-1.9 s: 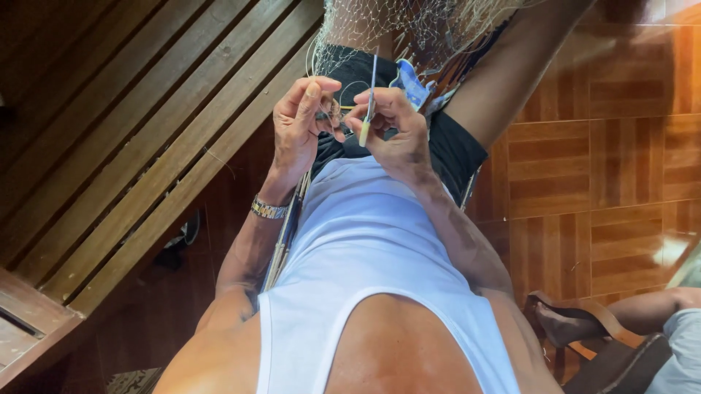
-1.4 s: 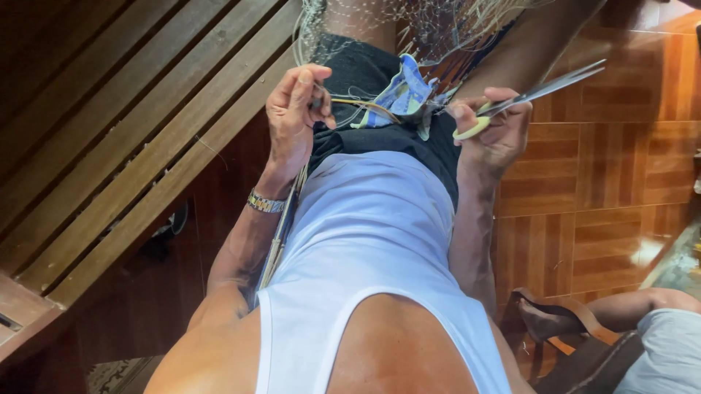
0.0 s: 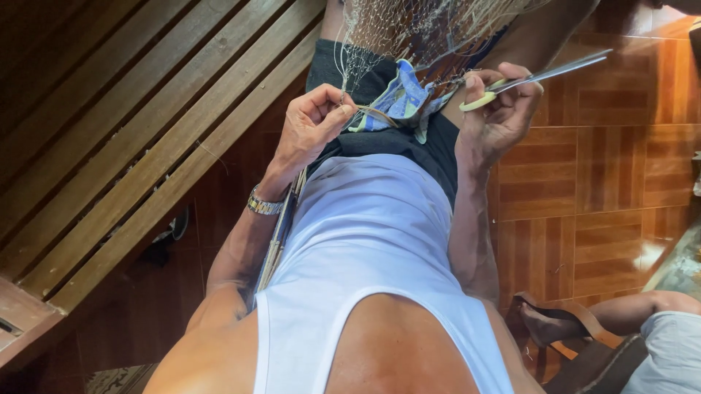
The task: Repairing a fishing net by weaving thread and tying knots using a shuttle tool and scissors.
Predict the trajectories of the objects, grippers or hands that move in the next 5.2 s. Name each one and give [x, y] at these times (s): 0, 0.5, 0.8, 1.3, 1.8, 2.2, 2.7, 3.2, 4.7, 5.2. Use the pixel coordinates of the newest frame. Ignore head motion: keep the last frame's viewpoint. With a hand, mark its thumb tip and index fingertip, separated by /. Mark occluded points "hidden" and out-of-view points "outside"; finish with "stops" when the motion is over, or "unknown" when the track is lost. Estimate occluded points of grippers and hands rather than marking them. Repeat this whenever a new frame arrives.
yellow-handled scissors: [524, 82] [453, 118] [377, 170] [375, 165] [372, 158] [368, 152] [469, 86] [549, 95] [583, 109] [524, 104]
white mesh fishing net: [400, 33] [380, 34] [376, 44] [378, 47] [380, 42] [378, 44] [390, 28] [427, 8] [428, 5] [408, 10]
left hand: [352, 108]/[350, 112] [346, 98]/[348, 98] [349, 96]/[351, 102] [351, 98]/[355, 103] [351, 99]/[357, 95] [348, 98]/[353, 95] [302, 68]/[309, 71] [296, 52]/[312, 33] [327, 38]/[317, 35] [314, 26]/[316, 29]
right hand: [475, 78]/[500, 76] [421, 124]/[448, 97] [367, 197]/[367, 171] [361, 186]/[366, 162] [363, 175]/[363, 155] [361, 167]/[362, 152] [428, 95]/[452, 86] [505, 86]/[526, 88] [565, 94]/[567, 95] [471, 116]/[514, 107]

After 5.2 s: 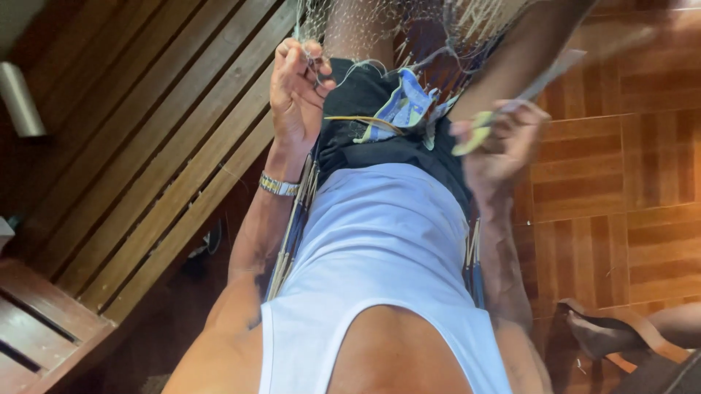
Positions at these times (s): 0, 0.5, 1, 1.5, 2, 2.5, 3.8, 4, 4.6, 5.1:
yellow-handled scissors: [513, 106] [290, 86] [280, 88] [274, 92] [274, 90] [255, 84] [233, 61] [242, 32] [308, 53] [372, 72]
white mesh fishing net: [383, 27] outside [366, 19] [364, 11] [372, 12] [378, 2] [397, 1] outside outside [510, 5]
thin bamboo net shuttle: [364, 119] [364, 119] [364, 119] [360, 127] [476, 107] [500, 81] [566, 122] [565, 116] [572, 110] [595, 87]
left hand: [295, 54]/[299, 55] [293, 70]/[310, 62] [266, 65]/[288, 62] [257, 69]/[276, 62] [255, 66]/[274, 61] [231, 58]/[248, 53] [207, 32]/[213, 15] outside outside [386, 33]/[401, 45]
right hand: [459, 122]/[502, 109] [306, 117]/[323, 111] [357, 119]/[357, 109] [374, 128]/[371, 121] [456, 89]/[439, 97] [476, 62]/[459, 53] [560, 96]/[547, 90] [548, 90]/[538, 87] [540, 85]/[533, 87] [564, 62]/[550, 64]

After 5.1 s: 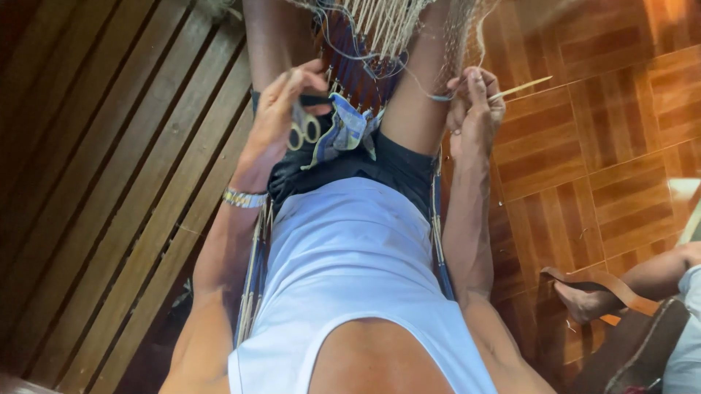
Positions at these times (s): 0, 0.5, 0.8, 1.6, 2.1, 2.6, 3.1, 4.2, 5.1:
yellow-handled scissors: [298, 114] [314, 101] [297, 135] [288, 143] [303, 152] [313, 153] [307, 158] [296, 158] [316, 177]
white mesh fishing net: [416, 27] [400, 51] [365, 69] [348, 77] [352, 94] [341, 93] [336, 95] [332, 102] [321, 95]
thin bamboo net shuttle: [509, 91] [497, 95] [412, 160] [406, 137] [385, 191] [367, 208] [374, 215] [347, 208] [352, 180]
left hand: [301, 77]/[320, 84] [304, 72]/[335, 67] [289, 108]/[318, 103] [283, 120]/[296, 141] [320, 139]/[334, 144] [342, 154]/[342, 154] [336, 155]/[337, 156] [318, 142]/[319, 150] [299, 131]/[301, 135]
right hand: [476, 72]/[465, 75] [463, 79]/[466, 78] [382, 134]/[381, 133] [362, 129]/[360, 128] [353, 166]/[352, 166] [337, 175]/[330, 175] [345, 181]/[339, 183] [316, 186]/[320, 177] [329, 196]/[321, 180]

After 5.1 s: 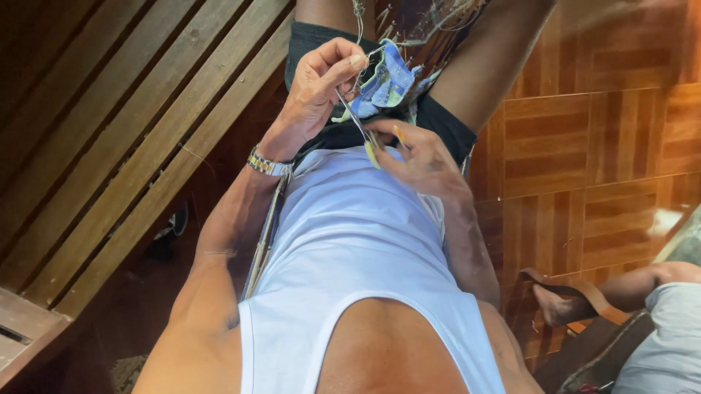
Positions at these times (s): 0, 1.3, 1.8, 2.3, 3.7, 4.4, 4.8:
yellow-handled scissors: [359, 126] [397, 135] [400, 133] [400, 128] [386, 132] [386, 125] [399, 120]
white mesh fishing net: [400, 22] [406, 28] [408, 29] [405, 27] [392, 27] [398, 28] [382, 26]
thin bamboo net shuttle: [400, 137] [443, 140] [445, 139] [447, 135] [433, 135] [436, 127] [436, 148]
left hand: [362, 62]/[361, 68] [369, 69]/[373, 80] [367, 73]/[379, 81] [372, 88]/[369, 74] [347, 69]/[347, 71] [351, 80]/[351, 83] [327, 64]/[328, 65]
right hand: [370, 150]/[363, 130] [410, 164]/[387, 145] [416, 162]/[389, 143] [419, 156]/[388, 140] [409, 157]/[376, 150] [406, 143]/[374, 145] [391, 151]/[392, 131]

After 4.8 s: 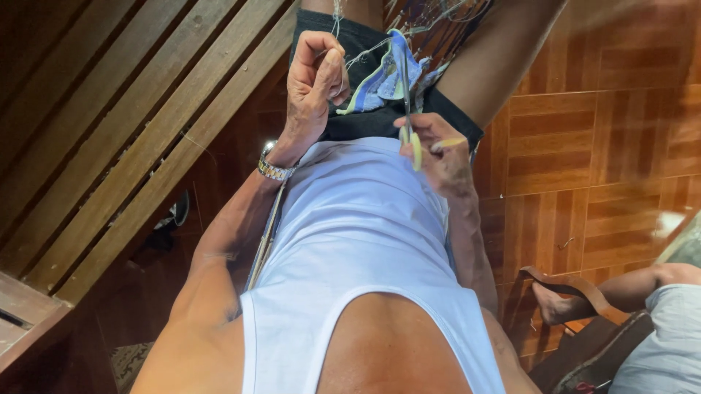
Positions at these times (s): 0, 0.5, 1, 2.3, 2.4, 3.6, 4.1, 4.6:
yellow-handled scissors: [407, 115] [390, 99] [380, 103] [390, 105] [387, 104] [408, 100] [391, 106] [394, 108]
thin bamboo net shuttle: [445, 144] [413, 133] [403, 142] [413, 139] [412, 139] [420, 139] [410, 147] [416, 145]
left hand: [336, 56]/[338, 57] [338, 57]/[339, 59] [334, 54]/[335, 56] [313, 45]/[319, 45] [313, 42]/[318, 46] [371, 88]/[364, 64] [351, 61]/[350, 68] [348, 62]/[346, 61]
right hand: [399, 146]/[400, 127] [391, 127]/[402, 90] [386, 127]/[391, 100] [393, 131]/[405, 98] [391, 131]/[404, 99] [398, 126]/[416, 95] [395, 133]/[404, 105] [399, 135]/[404, 109]

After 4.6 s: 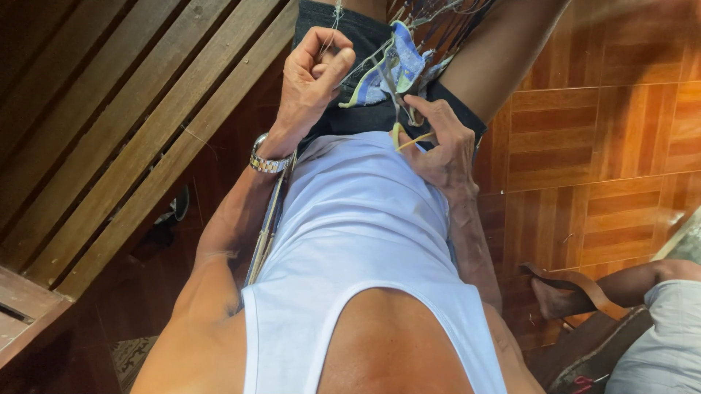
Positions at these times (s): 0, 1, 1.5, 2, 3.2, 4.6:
yellow-handled scissors: [396, 101] [406, 112] [397, 110] [395, 110] [390, 108] [217, 37]
white mesh fishing net: [394, 13] [400, 12] [392, 15] [394, 17] [399, 16] outside
thin bamboo net shuttle: [418, 139] [444, 139] [448, 113] [446, 110] [447, 111] [207, 56]
left hand: [350, 53]/[348, 52] [353, 50]/[349, 60] [347, 49]/[344, 58] [351, 56]/[349, 62] [346, 53]/[342, 63] [326, 20]/[336, 42]
right hand: [400, 128]/[406, 101] [411, 146]/[397, 126] [425, 122]/[384, 129] [422, 120]/[382, 128] [402, 126]/[381, 124] [236, 53]/[236, 46]

